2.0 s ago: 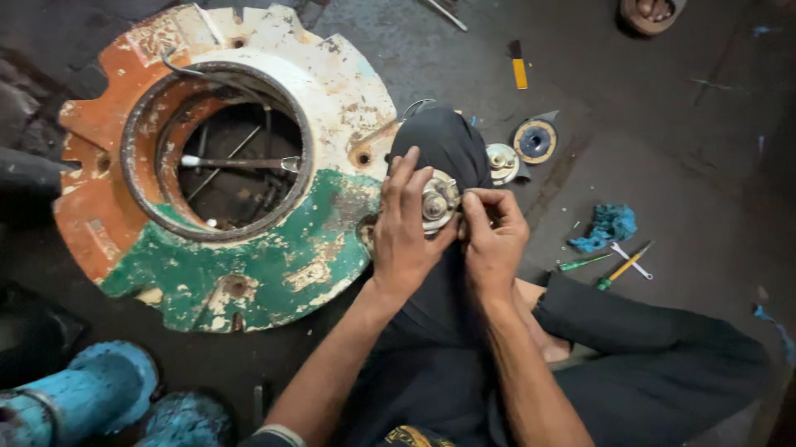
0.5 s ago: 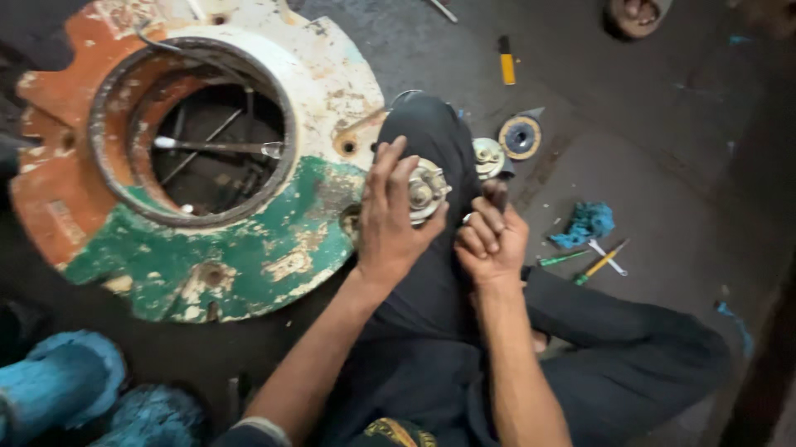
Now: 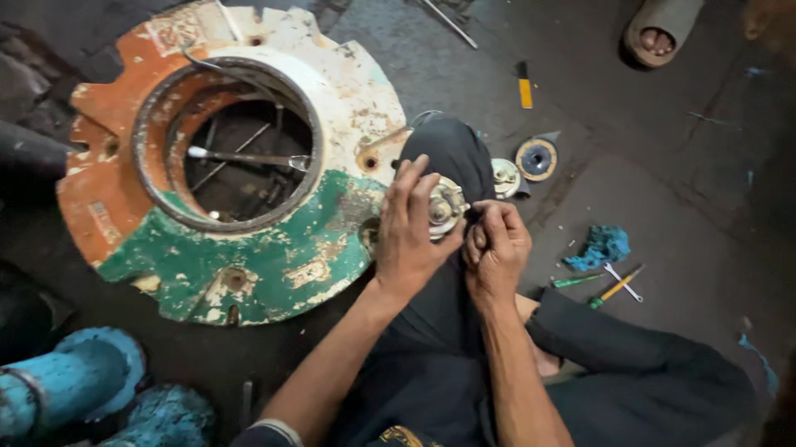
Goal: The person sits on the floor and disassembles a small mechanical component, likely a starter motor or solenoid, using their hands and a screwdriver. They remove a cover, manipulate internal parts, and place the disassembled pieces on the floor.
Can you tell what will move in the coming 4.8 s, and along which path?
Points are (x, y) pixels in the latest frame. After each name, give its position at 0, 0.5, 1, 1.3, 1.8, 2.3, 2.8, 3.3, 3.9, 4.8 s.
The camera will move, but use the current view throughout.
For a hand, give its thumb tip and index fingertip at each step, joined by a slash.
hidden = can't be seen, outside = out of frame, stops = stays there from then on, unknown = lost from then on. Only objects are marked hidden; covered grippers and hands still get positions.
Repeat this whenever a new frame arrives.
right hand: (497, 207)/(481, 209) (476, 208)/(467, 204) (475, 206)/(472, 213) (474, 200)/(474, 211) (473, 198)/(473, 211) (471, 192)/(472, 206) (470, 196)/(469, 211) (471, 183)/(471, 198) (480, 186)/(478, 202) (475, 201)/(474, 207)

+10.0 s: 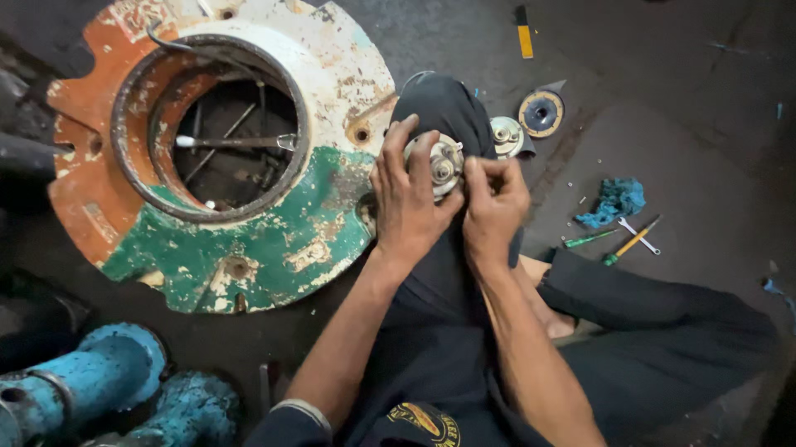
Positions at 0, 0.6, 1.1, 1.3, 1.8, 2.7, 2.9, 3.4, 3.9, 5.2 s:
small dark piece of sandpaper: hidden hidden hidden hidden hidden (475, 171) (475, 173) (474, 172) (474, 173) (501, 174)
right hand: (474, 159)/(476, 168) (475, 159)/(476, 169) (474, 161)/(473, 170) (473, 157)/(474, 167) (473, 157)/(473, 167) (487, 167)/(488, 179) (488, 168)/(488, 179) (487, 168)/(488, 177) (488, 167)/(487, 176) (479, 181)/(472, 175)

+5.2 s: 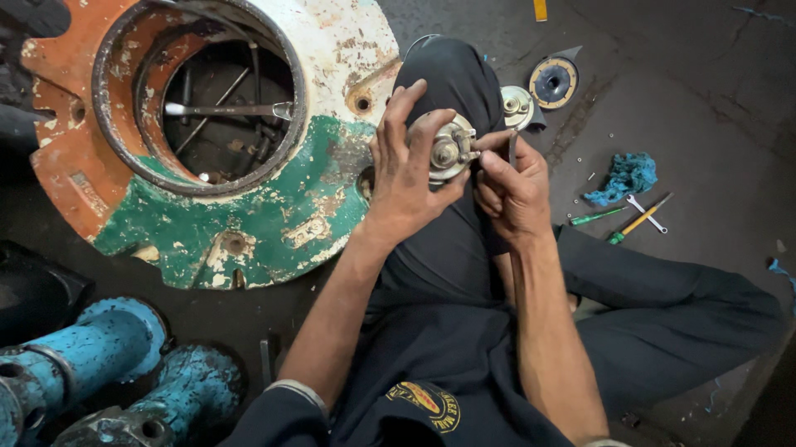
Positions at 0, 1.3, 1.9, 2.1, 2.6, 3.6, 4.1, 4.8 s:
small dark piece of sandpaper: (512, 148) (503, 160) (505, 160) (503, 183) (497, 166) (496, 179) (496, 181) hidden
left hand: (463, 173)/(447, 111) (462, 177)/(451, 115) (463, 180)/(457, 118) (465, 179)/(456, 119) (467, 180)/(457, 118) (472, 168)/(458, 113) (473, 171)/(459, 116) (459, 187)/(464, 130)
right hand: (488, 155)/(481, 149) (480, 155)/(482, 157) (497, 159)/(488, 162) (519, 162)/(490, 156) (500, 167)/(507, 156) (481, 156)/(492, 159) (481, 160)/(493, 159) (488, 141)/(499, 144)

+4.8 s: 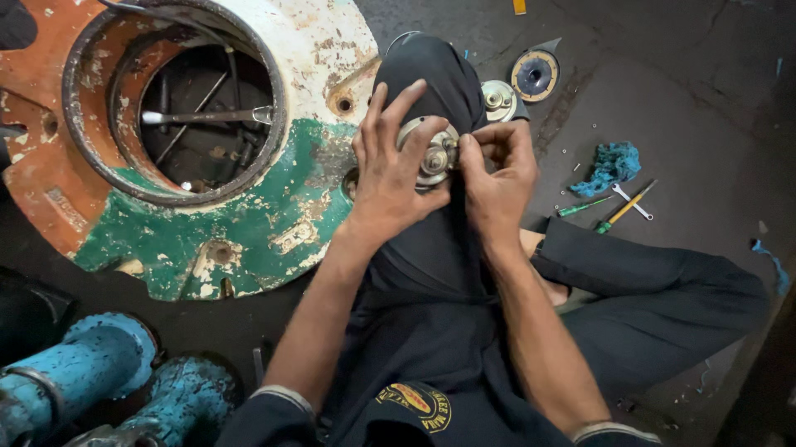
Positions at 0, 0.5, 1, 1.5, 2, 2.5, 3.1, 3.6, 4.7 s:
left hand: (443, 185)/(444, 128) (442, 185)/(445, 128) (435, 194)/(448, 139) (411, 203)/(446, 166) stops
right hand: (469, 138)/(480, 141) (465, 145)/(477, 149) (464, 153)/(476, 155) (459, 172)/(466, 193) stops

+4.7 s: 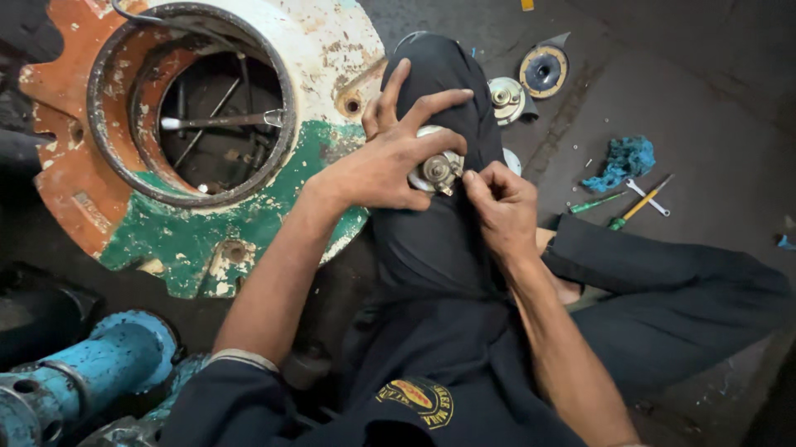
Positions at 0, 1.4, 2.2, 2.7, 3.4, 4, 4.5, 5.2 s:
left hand: (414, 199)/(452, 161) (440, 207)/(451, 129) (438, 206)/(449, 128) (440, 202)/(452, 124) stops
right hand: (465, 171)/(475, 193) (452, 150)/(461, 151) (458, 148)/(469, 151) (456, 145)/(471, 148) (454, 147)/(469, 148) (457, 143)/(471, 147) (454, 141)/(467, 146) (456, 146)/(474, 150)

